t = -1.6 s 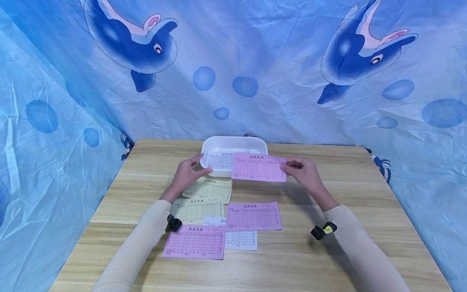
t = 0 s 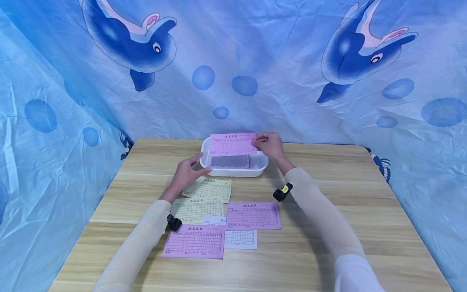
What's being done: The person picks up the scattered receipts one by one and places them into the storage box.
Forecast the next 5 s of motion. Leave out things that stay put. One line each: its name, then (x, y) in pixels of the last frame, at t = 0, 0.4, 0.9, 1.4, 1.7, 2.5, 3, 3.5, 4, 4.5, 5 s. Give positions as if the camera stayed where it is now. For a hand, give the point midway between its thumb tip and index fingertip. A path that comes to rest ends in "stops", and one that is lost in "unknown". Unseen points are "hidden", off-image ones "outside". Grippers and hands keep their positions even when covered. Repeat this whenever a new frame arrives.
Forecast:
pink receipt: (233, 144) (230, 149) (229, 153) (228, 159) stops
right hand: (249, 141) (245, 145) (241, 148) (241, 146) (247, 140) (264, 160) (271, 187) (272, 201) (272, 206) (269, 208) (270, 209)

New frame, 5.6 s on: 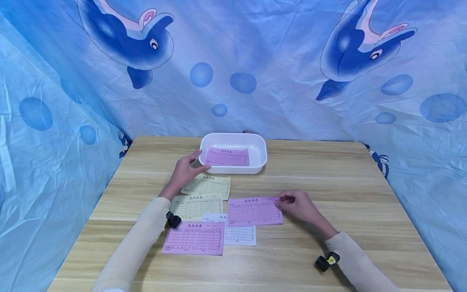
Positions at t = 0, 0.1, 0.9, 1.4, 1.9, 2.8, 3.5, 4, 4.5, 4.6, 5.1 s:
pink receipt: (255, 211) (255, 210) (256, 201) (256, 186) (252, 169) (244, 142) (234, 146) (228, 151) (226, 154) stops
right hand: (272, 205) (273, 204) (275, 193) (275, 180) (274, 163) (263, 137) (250, 139) (242, 143) (240, 144) (240, 144) (246, 141)

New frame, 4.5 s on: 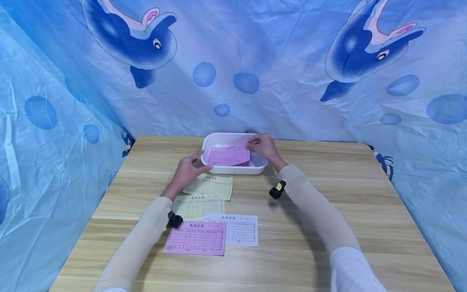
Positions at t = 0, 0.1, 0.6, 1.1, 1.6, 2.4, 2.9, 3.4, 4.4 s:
right hand: (243, 145) (243, 144) (249, 141) (248, 159) (234, 193) (220, 227) (217, 230) stops

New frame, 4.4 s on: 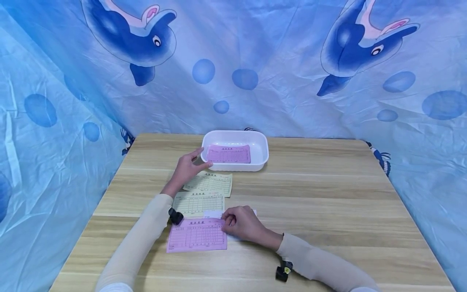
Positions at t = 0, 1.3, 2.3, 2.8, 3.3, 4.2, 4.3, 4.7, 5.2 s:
pink receipt: (197, 235) (215, 219) (232, 173) (235, 150) (233, 142) (229, 149) (228, 149) (228, 152) (229, 154)
right hand: (219, 228) (233, 204) (251, 166) (254, 144) (250, 136) (244, 141) (243, 141) (242, 140) (250, 137)

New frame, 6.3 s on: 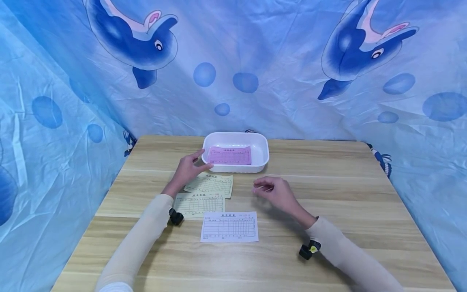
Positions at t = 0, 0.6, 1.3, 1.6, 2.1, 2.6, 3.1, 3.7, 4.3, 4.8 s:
white receipt: (229, 227) (229, 227) (229, 226) (230, 226) (231, 228) (235, 221) (238, 209) (240, 186) (242, 163) (240, 149)
right hand: (249, 189) (248, 212) (247, 219) (247, 220) (249, 219) (251, 213) (256, 202) (260, 180) (261, 157) (259, 143)

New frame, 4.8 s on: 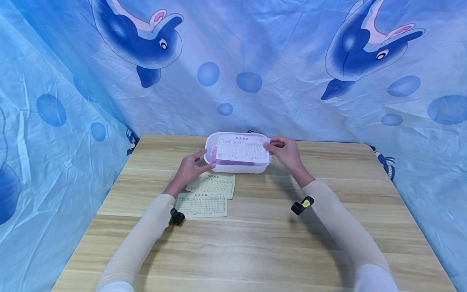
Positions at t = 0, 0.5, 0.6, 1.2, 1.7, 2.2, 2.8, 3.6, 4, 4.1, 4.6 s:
white receipt: (243, 148) (240, 141) (238, 141) (235, 149) (233, 150) (232, 155) stops
right hand: (261, 143) (257, 135) (255, 136) (248, 141) (245, 141) (249, 137) (245, 141) (219, 185) (217, 192) (217, 193) (218, 197)

